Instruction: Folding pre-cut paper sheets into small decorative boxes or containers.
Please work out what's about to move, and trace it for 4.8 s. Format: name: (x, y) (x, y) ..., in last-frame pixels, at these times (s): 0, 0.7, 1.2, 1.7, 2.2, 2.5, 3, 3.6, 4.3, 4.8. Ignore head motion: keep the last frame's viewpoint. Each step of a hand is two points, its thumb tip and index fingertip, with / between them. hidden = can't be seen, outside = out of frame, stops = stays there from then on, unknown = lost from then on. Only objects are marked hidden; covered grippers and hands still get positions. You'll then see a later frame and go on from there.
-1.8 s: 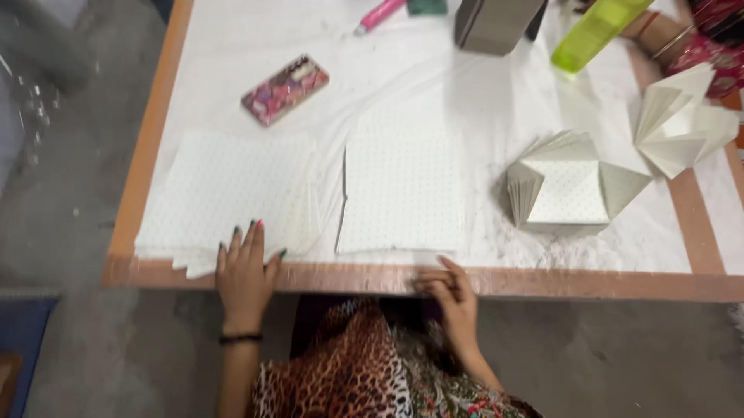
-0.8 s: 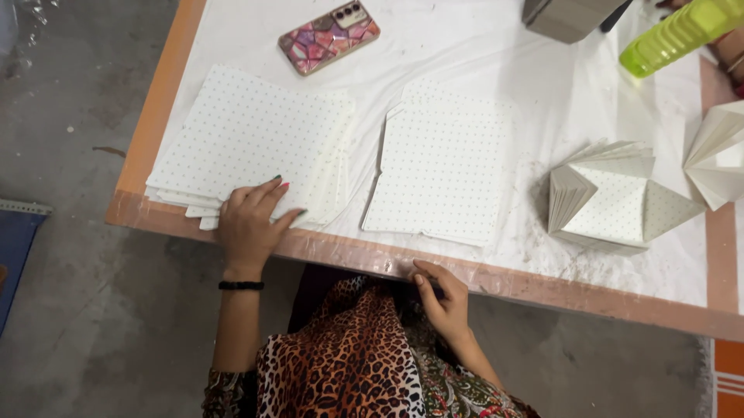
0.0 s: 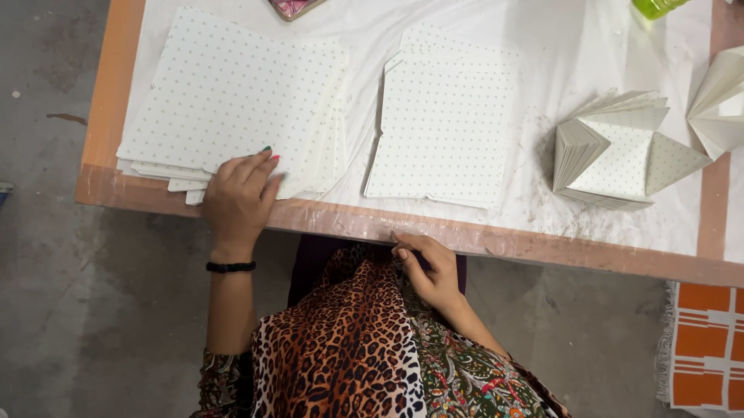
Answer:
white dotted pre-cut paper sheet: (443, 134) (443, 134) (443, 134) (443, 134) (443, 134) (440, 151) (449, 154) (444, 182) (427, 177) (418, 175)
left hand: (282, 177)/(274, 159) (205, 163)/(131, 128) (317, 175)/(290, 137) (394, 205)/(372, 162) (395, 205)/(374, 162) (395, 205)/(381, 163) (371, 197)/(360, 152) (345, 164)/(357, 132) (438, 202)/(461, 182) (450, 209)/(469, 192)
right hand: (401, 250)/(397, 235) (404, 254)/(400, 240) (459, 231)/(461, 218) (454, 222)/(489, 200) (463, 220)/(489, 201) (483, 218)/(493, 203) (490, 238)/(504, 212) (505, 227)/(503, 221) (488, 194)/(489, 188) (497, 198)/(509, 176)

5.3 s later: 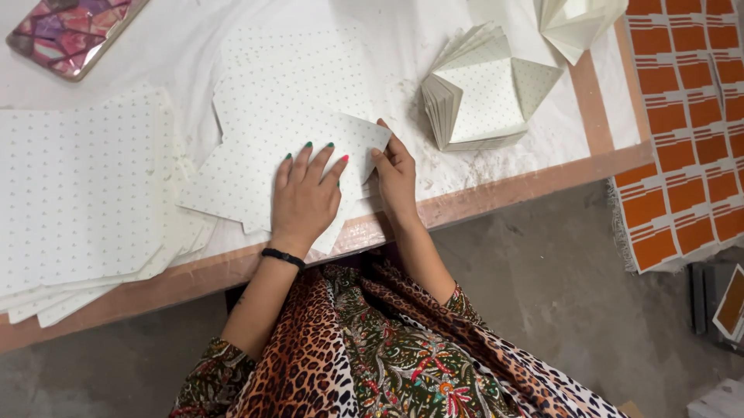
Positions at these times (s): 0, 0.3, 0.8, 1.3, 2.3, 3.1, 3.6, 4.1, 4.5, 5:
left hand: (335, 184)/(342, 159) (335, 184)/(343, 157) (302, 174)/(302, 156) (319, 175)/(323, 158) (318, 174)/(319, 157) (316, 175)/(317, 159) (319, 171)/(319, 154) (318, 167)/(317, 151) (319, 168)/(320, 148) (336, 254)/(329, 222)
right hand: (372, 149)/(378, 121) (359, 172)/(370, 125) (331, 199)/(325, 154) (362, 175)/(345, 147) (324, 119)/(329, 116) (291, 78)/(294, 62) (347, 44)/(342, 94) (341, 101)/(344, 133) (347, 155)/(350, 183) (356, 166)/(360, 142)

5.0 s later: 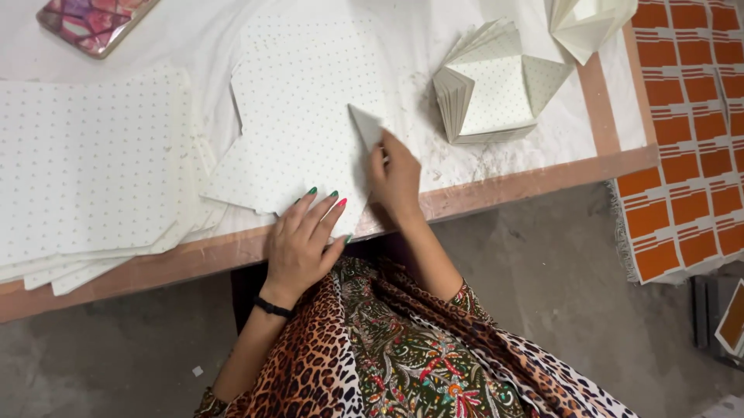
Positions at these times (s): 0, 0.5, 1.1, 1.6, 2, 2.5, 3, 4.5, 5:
white dotted pre-cut paper sheet: (305, 160) (317, 146) (317, 147) (313, 141) (313, 143) (316, 122) (334, 117) (310, 135) (313, 134)
left hand: (345, 236)/(340, 202) (353, 254)/(341, 199) (309, 217)/(323, 194) (318, 213)/(325, 191) (317, 216)/(326, 192) (213, 157)/(181, 116) (258, 188)/(244, 161) (302, 209)/(314, 195) (329, 219)/(330, 203)
right hand: (369, 150)/(374, 127) (404, 153)/(404, 148) (401, 159)/(413, 139) (372, 194)/(361, 176) (368, 192)/(361, 181) (368, 202)/(364, 184) (385, 146)/(408, 111) (408, 154)/(394, 119) (364, 197)/(356, 181)

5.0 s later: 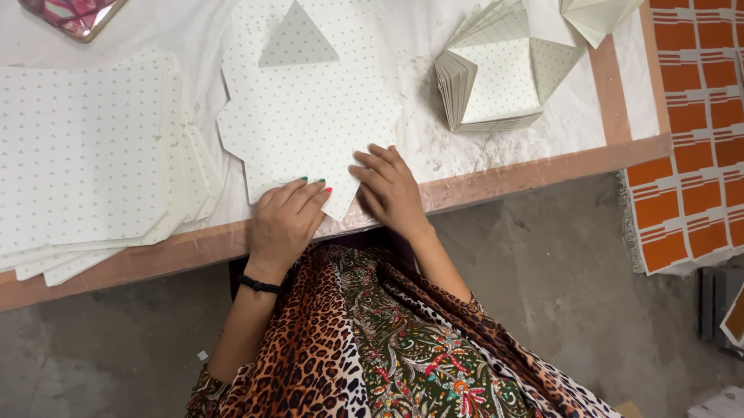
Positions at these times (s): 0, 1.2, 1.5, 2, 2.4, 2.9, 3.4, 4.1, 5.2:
left hand: (325, 207)/(326, 191) (298, 184)/(295, 180) (295, 166)/(285, 168) (299, 165)/(285, 138) (332, 189)/(327, 166) (332, 193)/(328, 175) (333, 203)/(328, 173) (335, 198)/(329, 173) (330, 199)/(327, 168)
right hand: (361, 186)/(352, 168) (352, 177)/(351, 171) (346, 160)/(362, 163) (341, 160)/(363, 143) (341, 169)/(343, 159) (342, 194)/(338, 168) (343, 199)/(338, 165) (336, 198)/(333, 162) (343, 211)/(344, 167)

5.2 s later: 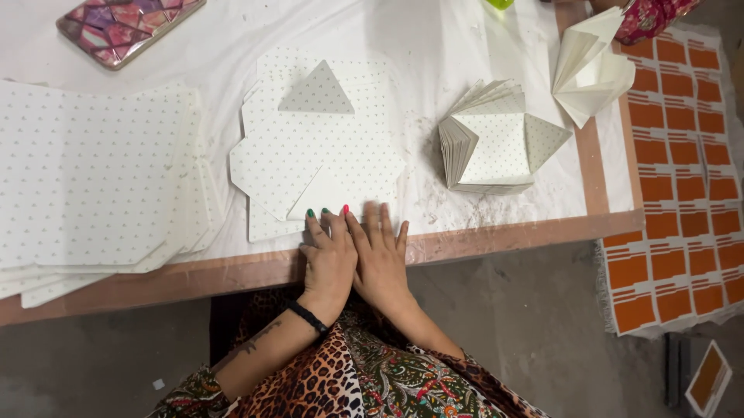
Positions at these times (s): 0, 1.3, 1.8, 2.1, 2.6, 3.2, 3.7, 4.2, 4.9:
left hand: (335, 240)/(335, 210) (328, 238)/(328, 217) (318, 245)/(314, 227) (313, 250)/(315, 229) (306, 235)/(300, 211) (304, 237)/(299, 208) (306, 243)/(301, 214) (310, 248)/(312, 209) (307, 239)/(311, 204)
right hand: (347, 254)/(353, 212) (344, 245)/(340, 215) (333, 252)/(335, 216) (328, 252)/(327, 218) (319, 246)/(310, 213) (312, 245)/(307, 214) (317, 252)/(312, 215) (318, 266)/(310, 216) (334, 254)/(356, 201)

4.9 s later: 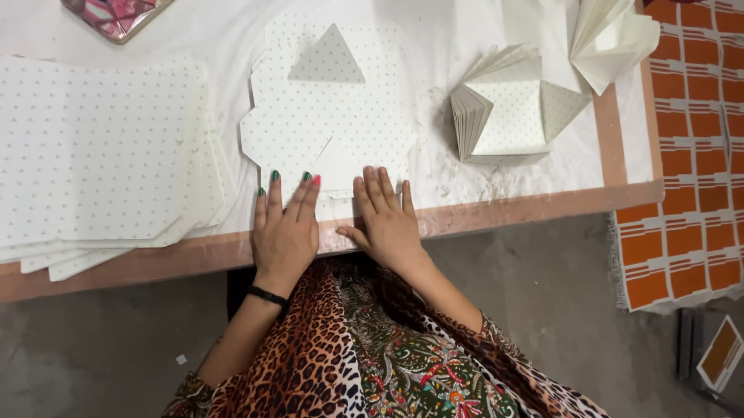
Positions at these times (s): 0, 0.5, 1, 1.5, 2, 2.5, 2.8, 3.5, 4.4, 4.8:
white dotted pre-cut paper sheet: (328, 136) (335, 142) (335, 141) (329, 145) (363, 148) (375, 149) (356, 171) (344, 170) (342, 167) (365, 155)
left hand: (311, 215)/(315, 179) (311, 217)/(309, 186) (312, 216)/(307, 185) (310, 219)/(309, 189) (311, 217)/(302, 185) (320, 221)/(309, 189) (316, 218)/(316, 189) (323, 225)/(333, 203) (326, 231)/(321, 202) (319, 199)/(326, 183)
right hand: (338, 231)/(361, 178) (342, 234)/(370, 191) (343, 231)/(377, 187) (356, 214)/(375, 173) (371, 193)/(370, 181) (349, 213)/(369, 171) (310, 263)/(327, 190) (331, 260)/(356, 183) (390, 208)/(396, 188) (377, 215)/(381, 197)

